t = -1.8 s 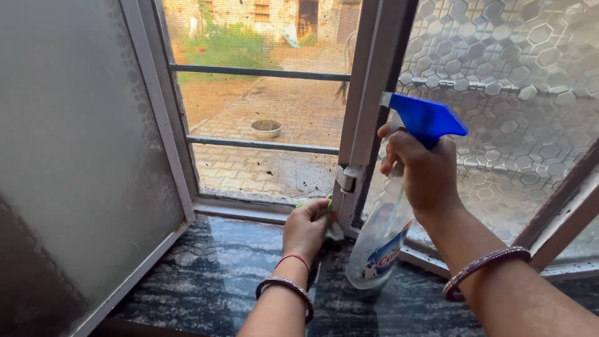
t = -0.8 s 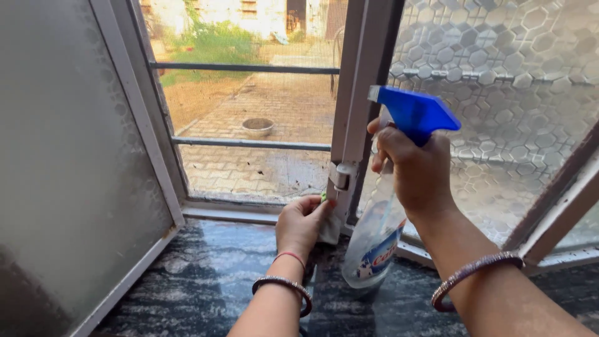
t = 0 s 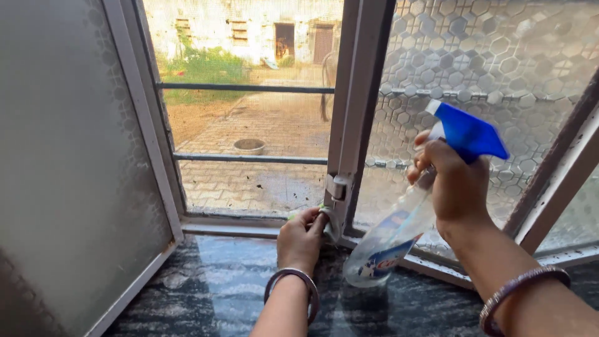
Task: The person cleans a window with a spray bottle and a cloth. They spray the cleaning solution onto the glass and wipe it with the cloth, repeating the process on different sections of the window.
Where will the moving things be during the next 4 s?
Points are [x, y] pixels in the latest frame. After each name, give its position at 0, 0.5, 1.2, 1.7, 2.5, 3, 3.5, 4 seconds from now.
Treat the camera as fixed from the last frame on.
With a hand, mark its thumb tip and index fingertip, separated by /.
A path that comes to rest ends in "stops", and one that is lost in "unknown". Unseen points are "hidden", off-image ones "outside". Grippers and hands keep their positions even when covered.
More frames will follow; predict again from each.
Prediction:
clear spray bottle with blue trigger head: [416, 204] [383, 205] [394, 205] [380, 210] [376, 210] [389, 217] [390, 209] [391, 204]
grey cloth with green edge: [327, 223] [323, 232] [321, 223] [324, 234] [316, 238] [311, 207] [339, 176] [346, 155]
left hand: [324, 215]/[321, 210] [318, 224]/[318, 208] [317, 212]/[314, 208] [318, 227]/[318, 217] [317, 230]/[317, 223] [302, 192]/[319, 200] [331, 168]/[332, 162] [336, 150]/[333, 162]
right hand: [427, 147]/[422, 143] [381, 144]/[372, 140] [397, 151]/[389, 147] [375, 152]/[365, 151] [374, 155]/[363, 153] [382, 153]/[376, 152] [387, 153]/[379, 149] [380, 143]/[373, 139]

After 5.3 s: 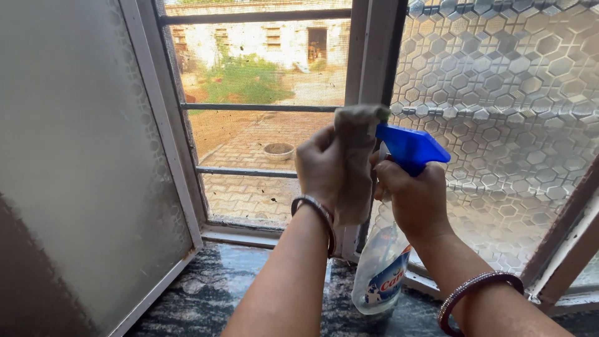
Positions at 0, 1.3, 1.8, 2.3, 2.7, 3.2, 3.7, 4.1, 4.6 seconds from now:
clear spray bottle with blue trigger head: [393, 225] [395, 228] [383, 221] [379, 219] [388, 213] [386, 217] stops
grey cloth with green edge: [356, 159] [369, 86] [348, 153] [340, 199] outside [353, 156] [348, 195] [331, 233] [340, 172]
left hand: [345, 127]/[347, 126] [351, 48]/[346, 52] [334, 122]/[341, 126] [333, 167]/[338, 175] outside [341, 128]/[344, 131] [337, 183]/[341, 183] [322, 224]/[320, 221] [340, 164]/[342, 163]

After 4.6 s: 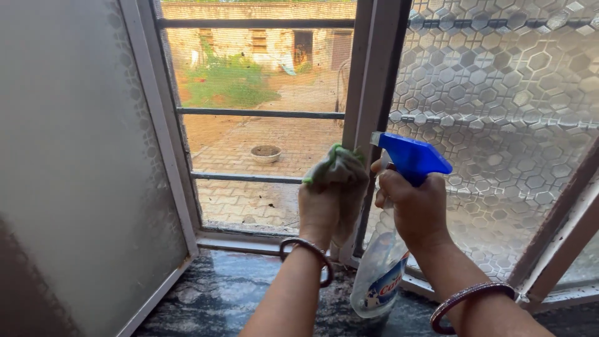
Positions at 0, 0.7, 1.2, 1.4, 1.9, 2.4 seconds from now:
clear spray bottle with blue trigger head: [391, 229] [388, 231] [506, 267] [531, 274] [516, 264] [517, 267]
grey cloth with green edge: [342, 180] [330, 245] [343, 256] [331, 231] [385, 110] [362, 191]
left hand: [343, 171]/[344, 170] [322, 251]/[322, 246] [321, 252]/[324, 241] [323, 206]/[326, 205] [380, 98]/[365, 94] [367, 178]/[355, 163]
right hand: [385, 173]/[379, 168] [378, 172]/[372, 167] [515, 195]/[502, 186] [515, 207]/[502, 197] [509, 200]/[501, 180] [510, 200]/[495, 191]

